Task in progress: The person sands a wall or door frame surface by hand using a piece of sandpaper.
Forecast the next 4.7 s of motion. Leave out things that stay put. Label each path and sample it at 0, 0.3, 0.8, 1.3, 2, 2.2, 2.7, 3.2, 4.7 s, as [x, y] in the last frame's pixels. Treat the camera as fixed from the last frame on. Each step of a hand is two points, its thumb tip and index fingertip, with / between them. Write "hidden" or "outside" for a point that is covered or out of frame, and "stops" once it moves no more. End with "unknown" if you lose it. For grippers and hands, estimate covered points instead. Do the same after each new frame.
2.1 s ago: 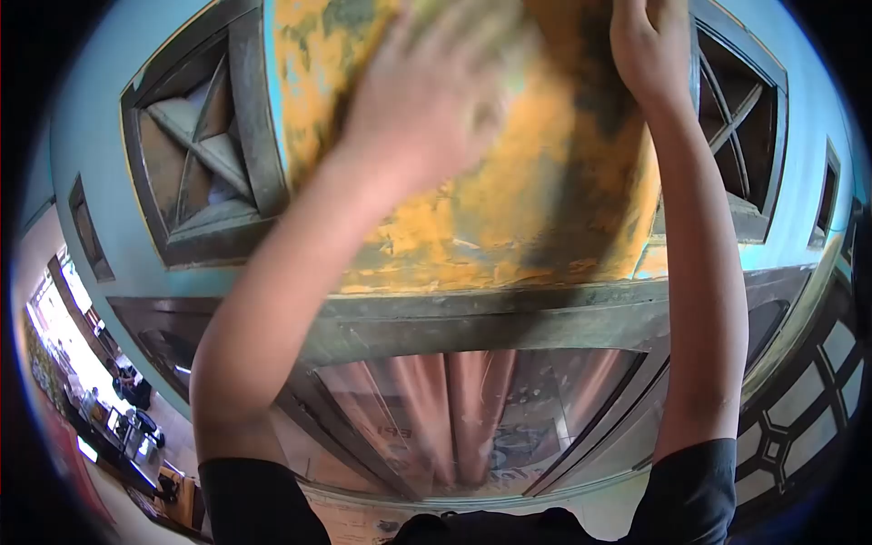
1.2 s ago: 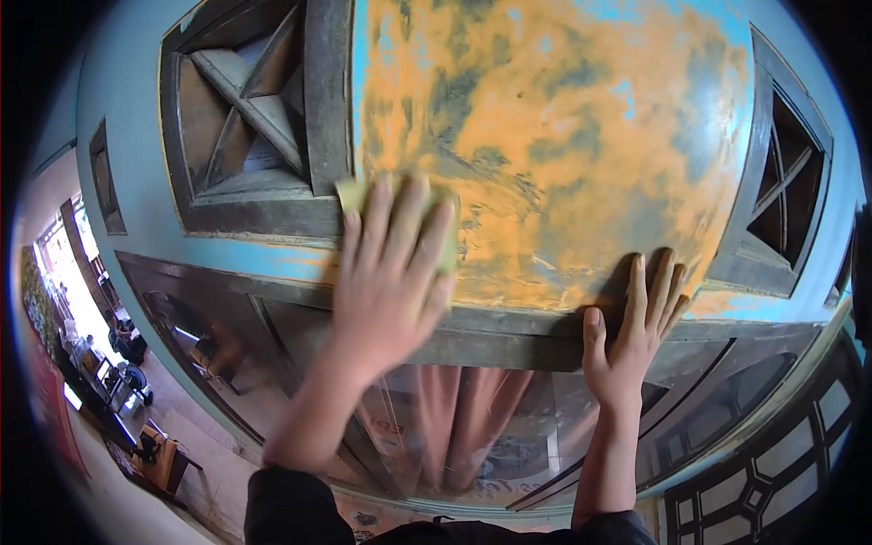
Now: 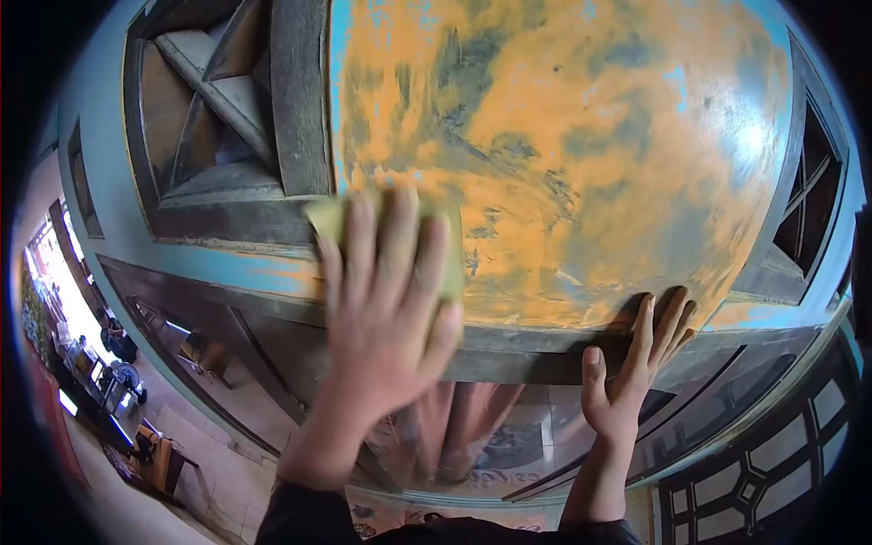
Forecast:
yellow-green sandpaper sheet: [390, 256] [381, 233] [308, 310] [216, 272] [333, 306] [342, 294] [352, 198] [301, 49] [500, 238]
left hand: [451, 304]/[428, 215] [454, 288]/[418, 195] [353, 330]/[301, 266] [261, 283]/[212, 234] [384, 355]/[361, 286] [395, 345]/[377, 271] [405, 242]/[402, 146] [372, 101]/[356, 3] [543, 333]/[579, 225]
right hand: [591, 346]/[651, 292] [587, 347]/[649, 294] [574, 354]/[644, 302] unknown

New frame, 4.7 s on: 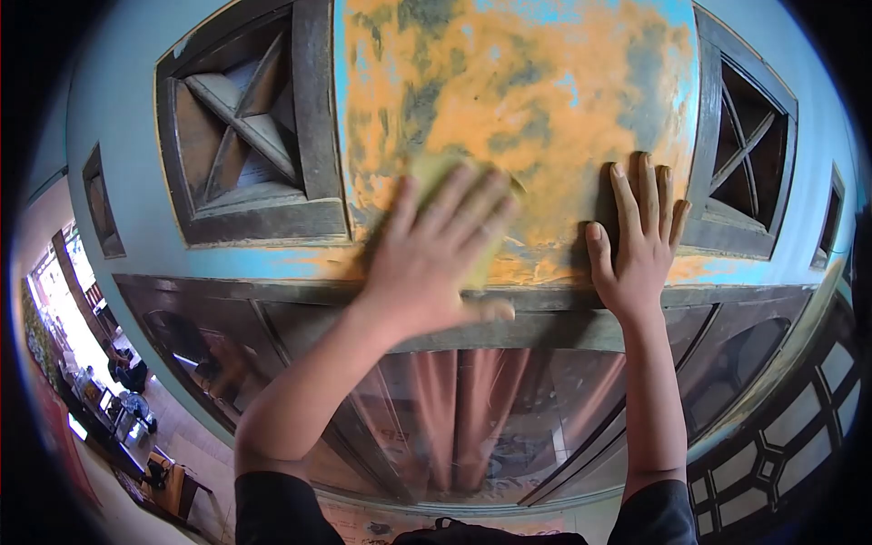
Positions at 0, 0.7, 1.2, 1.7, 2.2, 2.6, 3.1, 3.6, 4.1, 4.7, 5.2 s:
yellow-green sandpaper sheet: [456, 215] [509, 268] [500, 230] [625, 65] [547, 129] [557, 86] [593, 28] outside outside outside outside
left hand: [500, 286]/[510, 198] [507, 336]/[491, 337] [444, 238]/[449, 236] [440, 205]/[447, 139] [448, 208]/[447, 129] [458, 126]/[458, 45] outside outside outside outside outside
right hand: [594, 220]/[613, 166] [568, 341]/[570, 274] [494, 266]/[479, 208] [564, 76]/[569, 26] [525, 184]/[506, 117] [531, 150]/[516, 75] outside outside outside outside outside

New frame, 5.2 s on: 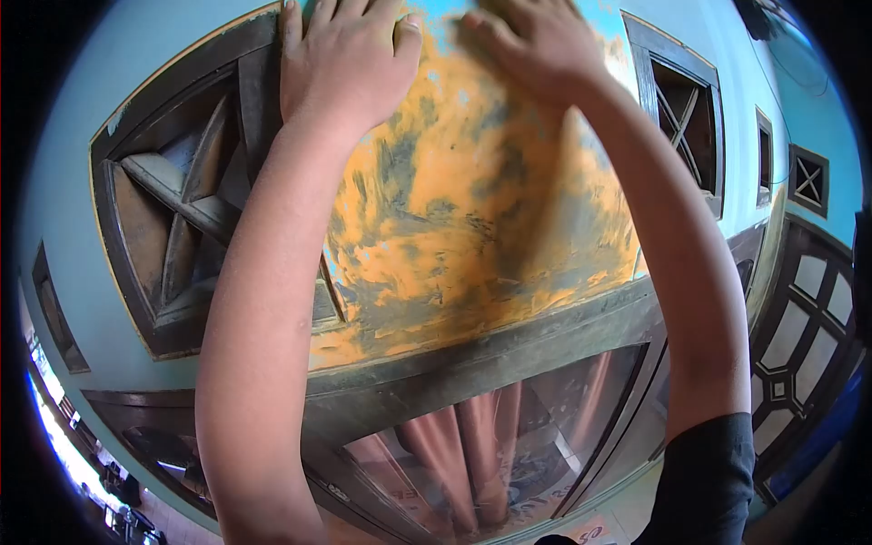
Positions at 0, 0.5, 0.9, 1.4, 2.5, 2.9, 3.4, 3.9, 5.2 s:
yellow-green sandpaper sheet: [507, 14] hidden hidden hidden [523, 23] [537, 14] [528, 16] [495, 33] [513, 34]
left hand: [404, 13]/outside [407, 13]/outside [410, 18]/outside [411, 14]/outside [409, 15]/outside [399, 32]/outside [422, 153]/[409, 70] [428, 180]/[407, 93] [644, 122]/[648, 62]
right hand: [485, 7]/outside outside outside outside [499, 14]/outside [503, 48]/outside [480, 53]/outside [465, 101]/[447, 28] [560, 72]/[554, 47]

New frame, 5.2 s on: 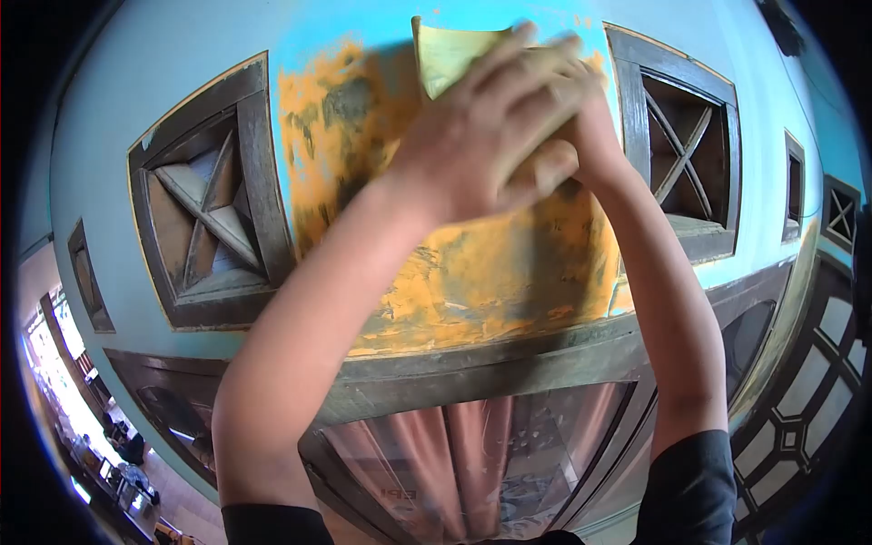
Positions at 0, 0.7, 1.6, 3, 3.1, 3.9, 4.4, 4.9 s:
yellow-green sandpaper sheet: [466, 65] [473, 90] [444, 120] [468, 87] [469, 84] [452, 78] hidden hidden
left hand: [570, 152]/[589, 79] [449, 92]/[454, 53] [461, 110]/[487, 77] [499, 33]/outside [522, 59]/[522, 18] [512, 59]/[532, 16] [497, 36]/outside [454, 53]/[471, 0]
right hand: [518, 99]/[511, 73] [573, 73]/[554, 42] [567, 65]/[555, 44] [576, 55]/[584, 24] [576, 54]/[583, 22] [589, 47]/[592, 19] [608, 43]/[602, 19] [613, 45]/[605, 21]

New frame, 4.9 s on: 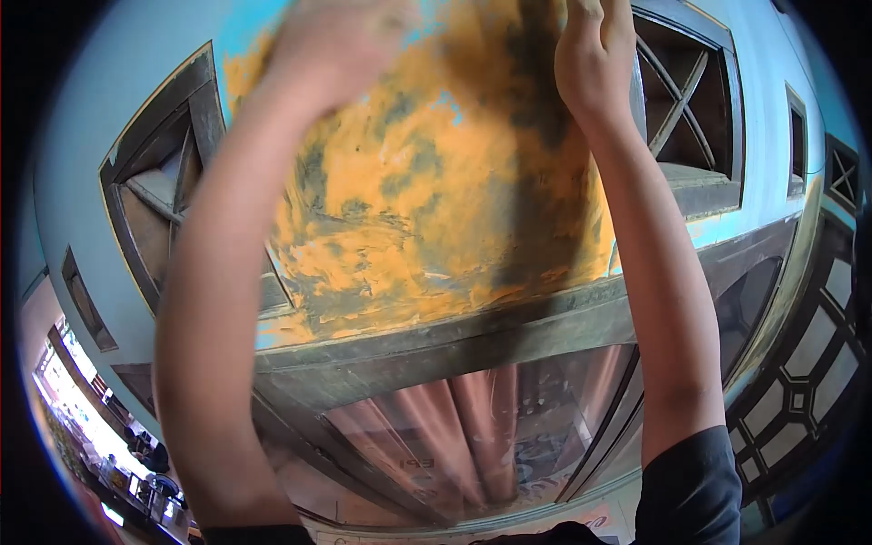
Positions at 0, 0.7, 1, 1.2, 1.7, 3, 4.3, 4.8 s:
yellow-green sandpaper sheet: hidden [463, 46] [493, 43] [438, 30] hidden hidden [421, 9] [420, 16]
left hand: [401, 1]/outside [502, 109]/[514, 68] [470, 106]/[504, 102] [442, 96]/[474, 90] [331, 10]/outside unknown
right hand: outside outside outside [441, 21]/outside outside outside [414, 8]/outside outside

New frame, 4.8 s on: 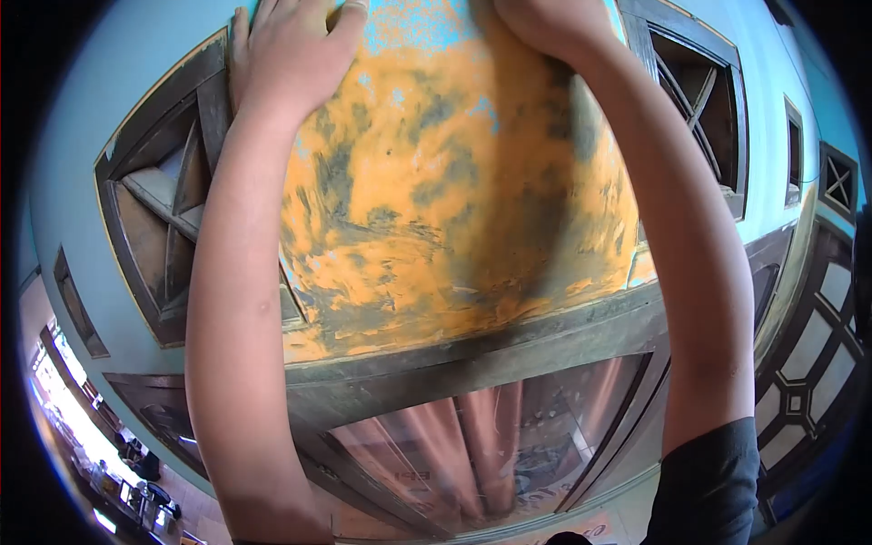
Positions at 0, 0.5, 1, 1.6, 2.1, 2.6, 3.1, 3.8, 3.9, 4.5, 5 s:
yellow-green sandpaper sheet: [461, 17] [461, 24] [462, 32] [530, 6] outside [438, 26] outside outside outside outside [476, 34]
right hand: outside outside [410, 78]/[371, 27] outside outside [408, 74]/[373, 27] outside outside outside outside [439, 101]/[433, 28]

